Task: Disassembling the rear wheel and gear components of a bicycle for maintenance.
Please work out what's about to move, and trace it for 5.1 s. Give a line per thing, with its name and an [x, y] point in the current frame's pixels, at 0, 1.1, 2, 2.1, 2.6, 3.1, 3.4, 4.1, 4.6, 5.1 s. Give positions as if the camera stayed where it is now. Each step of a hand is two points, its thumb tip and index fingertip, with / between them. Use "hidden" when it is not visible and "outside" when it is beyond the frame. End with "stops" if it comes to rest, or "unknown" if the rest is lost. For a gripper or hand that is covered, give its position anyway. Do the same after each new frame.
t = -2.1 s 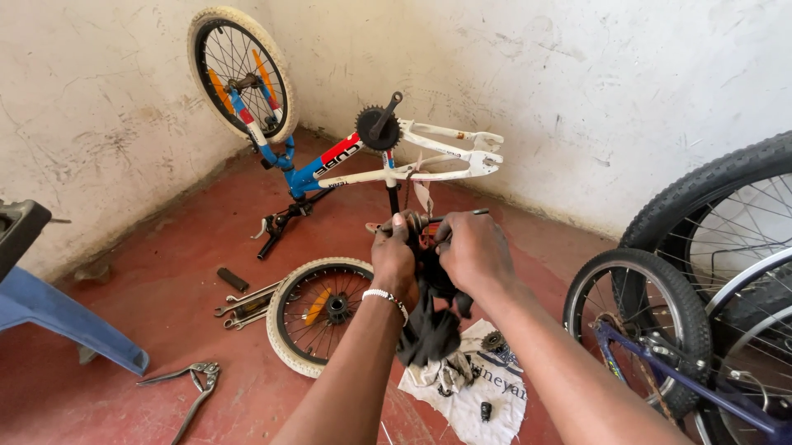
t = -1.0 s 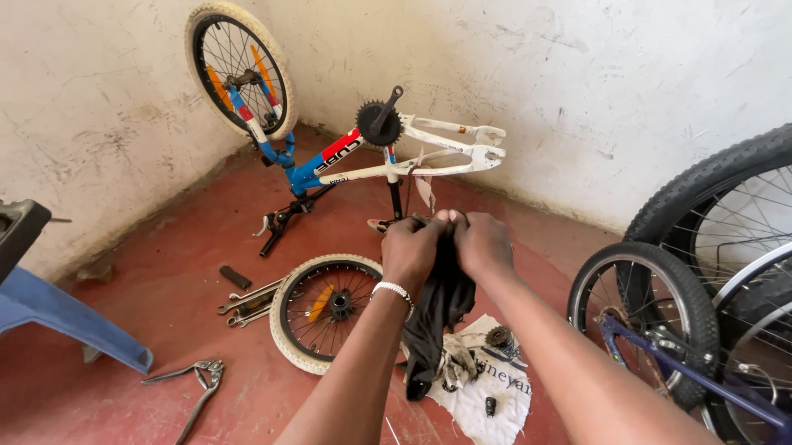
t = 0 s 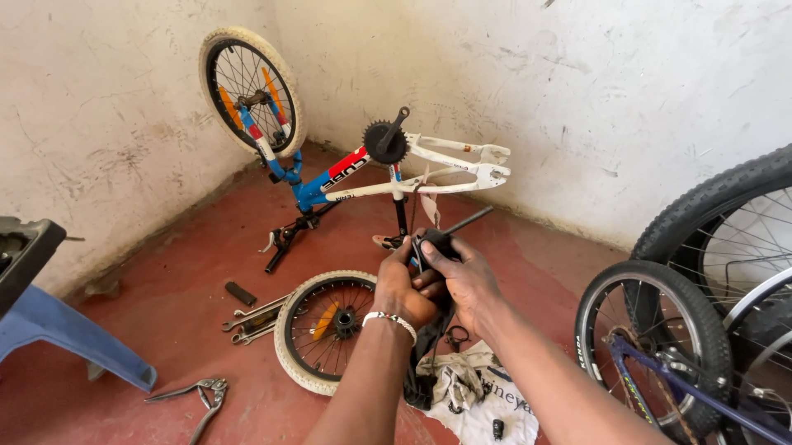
black rag: [431, 319] [433, 334] [430, 333] [427, 328] [430, 312] [437, 316] [441, 320] [432, 313] [445, 330] outside
hub axle with brake arm: [433, 237] [446, 260] [423, 265] [420, 258] [408, 255] [416, 261] [423, 268] [432, 263] [428, 271] [430, 299]
left hand: [406, 230]/[418, 247] [415, 248]/[417, 268] [402, 251]/[414, 261] [399, 251]/[411, 261] [401, 251]/[411, 261] [411, 257]/[417, 269] [417, 262]/[420, 273] [406, 244]/[417, 262] [399, 244]/[409, 252] [378, 259]/[399, 270]
right hand: [422, 245]/[431, 243] [427, 238]/[445, 266] [420, 280]/[425, 269] [426, 271]/[431, 264] [432, 260]/[436, 239] [424, 250]/[418, 244] [425, 257]/[426, 256] [452, 250]/[451, 247] [454, 269]/[438, 275] [386, 443]/outside

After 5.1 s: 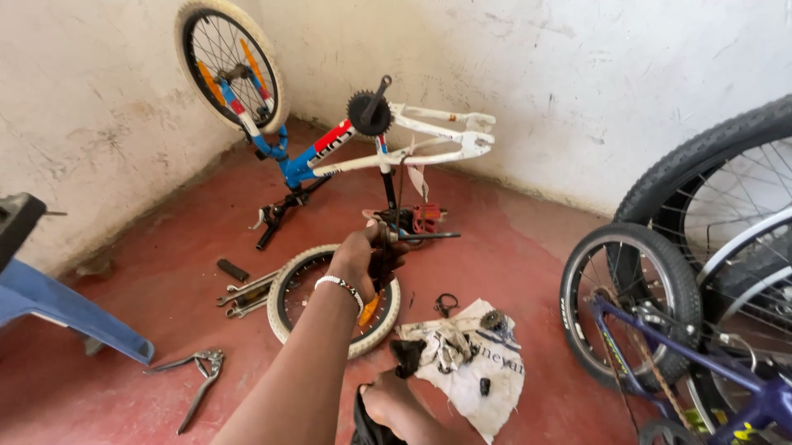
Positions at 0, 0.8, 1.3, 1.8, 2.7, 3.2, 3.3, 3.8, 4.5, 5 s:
black rag: [375, 414] [413, 399] [413, 399] [413, 399] [413, 399] [413, 399] [413, 399] [408, 407] [408, 397] [420, 393]
hub axle with brake arm: [402, 236] [465, 335] [514, 350] [515, 346] [509, 357] stops
stained white rag: [448, 347] [448, 347] [448, 347] [448, 347] [465, 337] [460, 315] [460, 327] [441, 343] [380, 307] [380, 307]
left hand: [368, 223]/[389, 233] [450, 336]/[458, 326] [429, 337]/[427, 326] [416, 348]/[415, 334] [440, 347]/[439, 340] [432, 303]/[429, 316] [426, 341]/[420, 335] [400, 389]/[399, 384] [422, 349]/[421, 352] [455, 356]/[448, 360]
right hand: [378, 397]/[371, 405] [459, 321]/[461, 330] [515, 344]/[518, 348] [518, 339]/[523, 344] [487, 325]/[494, 329] [462, 299]/[456, 305] [467, 309]/[458, 315] [447, 324]/[438, 329] [513, 310]/[511, 321] [506, 321]/[505, 320]

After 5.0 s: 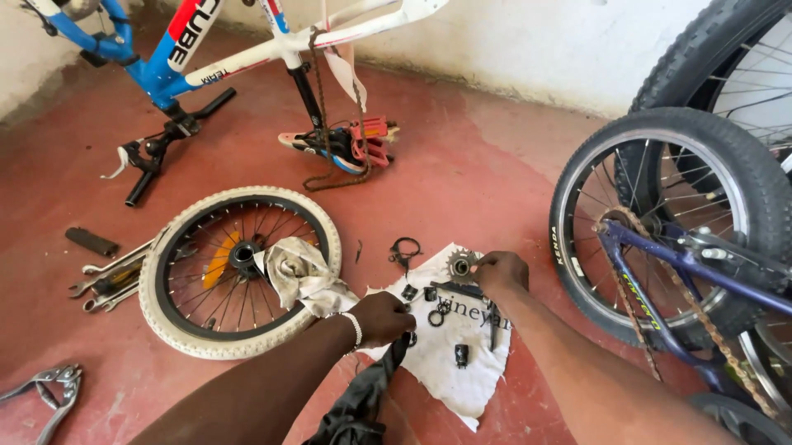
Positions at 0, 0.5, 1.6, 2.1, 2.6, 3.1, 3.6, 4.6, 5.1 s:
black rag: [365, 396] [357, 398] [351, 409] [345, 425] outside hidden hidden [390, 429] hidden
sprocket with hub driver: [462, 266] [412, 266] [362, 267] [352, 259] [294, 169] [251, 157] [247, 151] [311, 98] [286, 73]
left hand: [414, 328]/[406, 333] [409, 285]/[398, 258] [349, 246]/[350, 251] [335, 235]/[364, 252] [256, 146]/[253, 139] [169, 50]/[231, 131] [215, 63]/[234, 94] [223, 35]/[282, 53] [193, 18]/[240, 41]
right hand: [481, 266]/[479, 265] [427, 259]/[428, 265] [370, 355]/[373, 330] [366, 313]/[372, 306] [488, 153]/[484, 147] unknown

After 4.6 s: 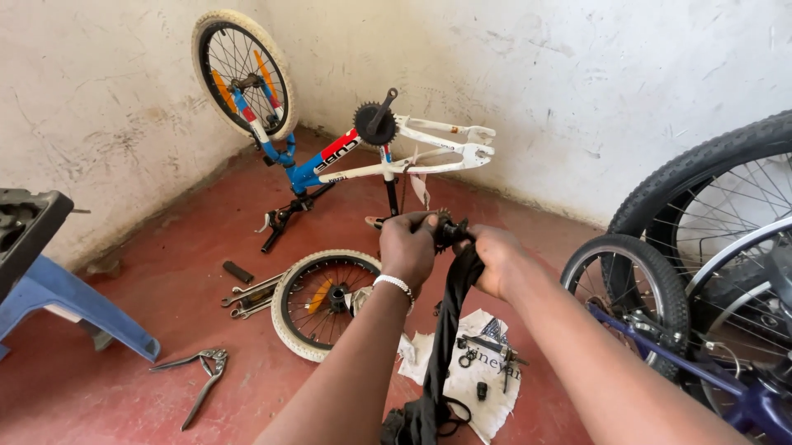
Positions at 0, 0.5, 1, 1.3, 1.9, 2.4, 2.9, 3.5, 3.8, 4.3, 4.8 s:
left hand: [431, 220]/[435, 218] [415, 208]/[418, 208] [414, 201]/[413, 212] [419, 215]/[419, 223] [413, 208]/[415, 216] [415, 210]/[426, 210] [430, 206]/[432, 206] [422, 206]/[429, 205] [423, 210]/[427, 209] [432, 207]/[436, 205] [434, 202]/[442, 199]
right hand: [471, 231]/[470, 236] [458, 214]/[467, 212] [450, 227]/[453, 218] [452, 229]/[449, 221] [457, 231]/[460, 224] [438, 230]/[448, 209] [440, 225]/[464, 209] [444, 227]/[459, 221] [452, 222]/[462, 235] [460, 220]/[463, 235] [464, 216]/[463, 228]

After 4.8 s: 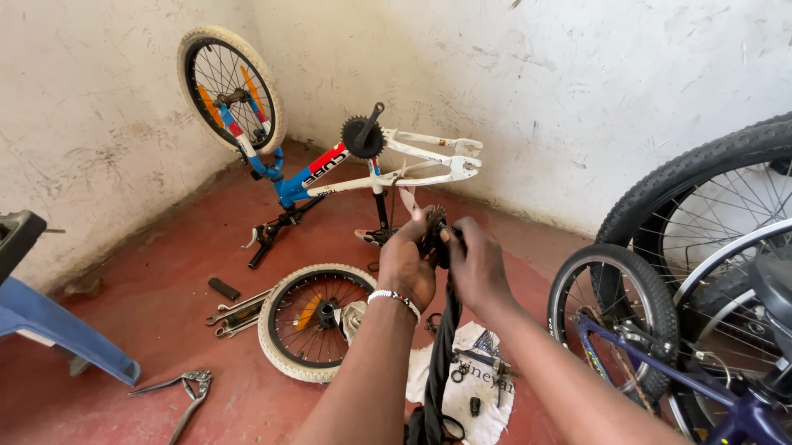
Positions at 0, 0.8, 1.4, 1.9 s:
sprocket with hub driver: [434, 230] [459, 232] [446, 239] [423, 238]
left hand: [421, 211]/[429, 208] [472, 251]/[452, 218] [452, 226]/[440, 227] [398, 225]/[420, 230]
right hand: [451, 224]/[450, 236] [472, 246]/[467, 233] [453, 238]/[447, 238] [464, 236]/[467, 235]

